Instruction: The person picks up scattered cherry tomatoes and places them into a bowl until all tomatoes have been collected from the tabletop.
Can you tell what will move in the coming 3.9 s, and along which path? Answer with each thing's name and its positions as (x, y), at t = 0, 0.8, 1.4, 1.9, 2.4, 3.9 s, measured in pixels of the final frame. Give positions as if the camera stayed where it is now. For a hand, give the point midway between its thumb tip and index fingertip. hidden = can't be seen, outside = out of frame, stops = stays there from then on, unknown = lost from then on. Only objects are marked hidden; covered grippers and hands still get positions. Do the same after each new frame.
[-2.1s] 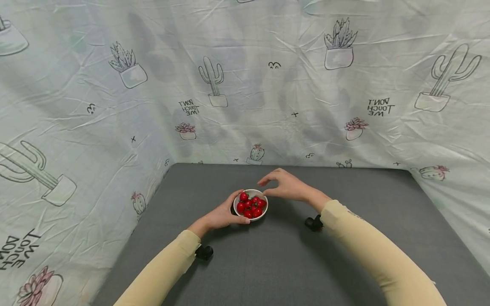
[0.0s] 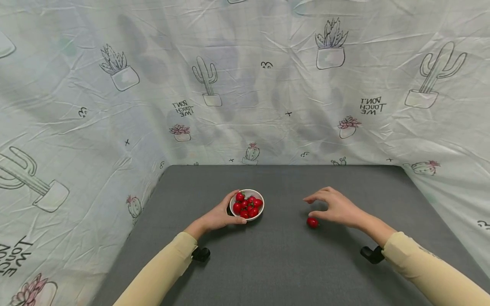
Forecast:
red cherry tomato: (312, 222) (312, 222) (312, 222) (312, 222) (309, 219) (291, 186)
right hand: (305, 210) (309, 218) (309, 220) (308, 222) (309, 222) (288, 188)

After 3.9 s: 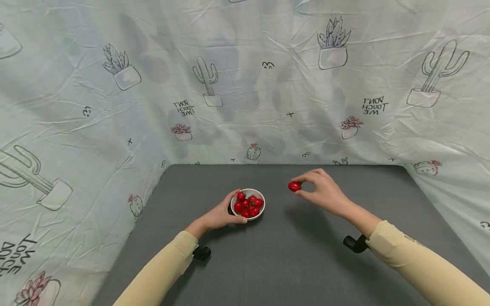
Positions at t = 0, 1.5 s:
red cherry tomato: (295, 186) (254, 189)
right hand: (293, 188) (251, 192)

